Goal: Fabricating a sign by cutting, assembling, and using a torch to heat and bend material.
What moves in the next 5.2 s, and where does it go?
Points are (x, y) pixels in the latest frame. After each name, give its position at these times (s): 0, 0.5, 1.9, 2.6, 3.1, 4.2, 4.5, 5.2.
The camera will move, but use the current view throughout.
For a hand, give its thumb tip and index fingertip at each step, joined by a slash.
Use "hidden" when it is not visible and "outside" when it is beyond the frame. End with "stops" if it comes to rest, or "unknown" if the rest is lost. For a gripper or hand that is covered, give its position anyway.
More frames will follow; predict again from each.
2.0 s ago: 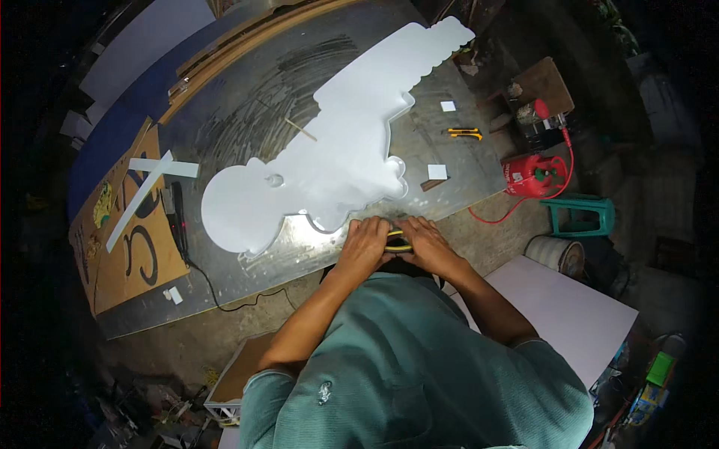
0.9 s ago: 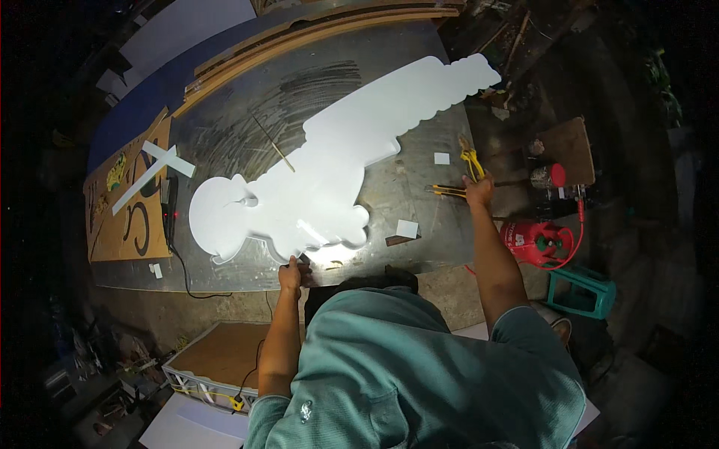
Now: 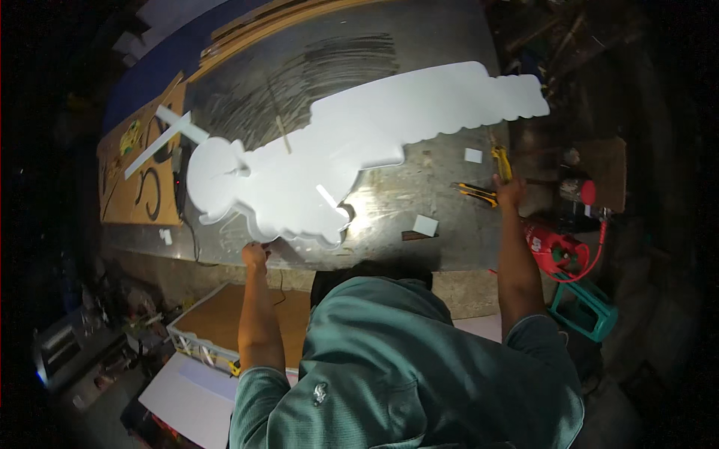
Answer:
left hand: (257, 241)/(261, 240) (303, 273)/(297, 271) (297, 433)/(298, 447) outside (332, 328)/(330, 325) (340, 321)/(340, 318) (339, 319)/(339, 316) (342, 317)/(343, 313)
right hand: (495, 175)/(514, 166) (510, 182)/(523, 173) (422, 315)/(422, 312) (473, 310)/(472, 309) (474, 297)/(472, 295) (467, 301)/(464, 300) (466, 295)/(463, 292) (470, 295)/(468, 294)

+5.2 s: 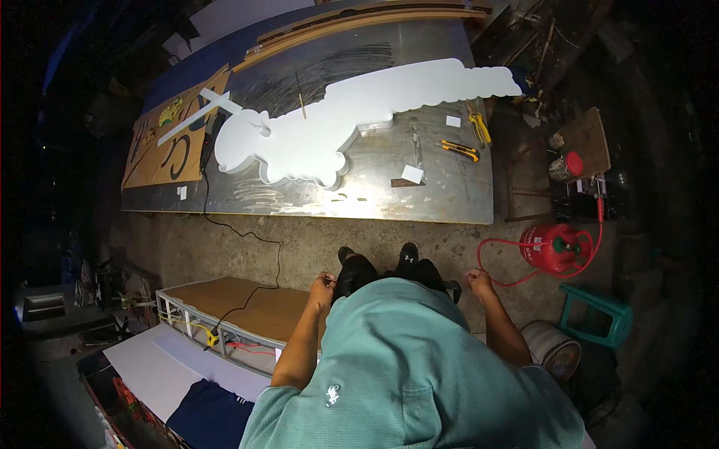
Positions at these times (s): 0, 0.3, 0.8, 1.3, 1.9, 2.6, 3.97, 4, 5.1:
thin metal rod with pale handle: (300, 95) (300, 95) (300, 95) (300, 95) (304, 93) (544, 227) (625, 215) (625, 210) (598, 169)
left hand: (332, 282)/(332, 278) (332, 286)/(334, 283) (320, 260)/(322, 261) (303, 127)/(299, 127) (311, 115)/(311, 118) (492, 259)/(490, 257) (464, 235)/(463, 231) (463, 237)/(461, 234) (457, 325)/(453, 322)
right hand: (467, 275)/(465, 275) (468, 273)/(465, 272) (466, 274)/(462, 273) (462, 296)/(460, 298) (420, 307)/(422, 306) (514, 280)/(512, 276) (605, 249)/(606, 247) (607, 243)/(608, 240) (589, 184)/(588, 182)

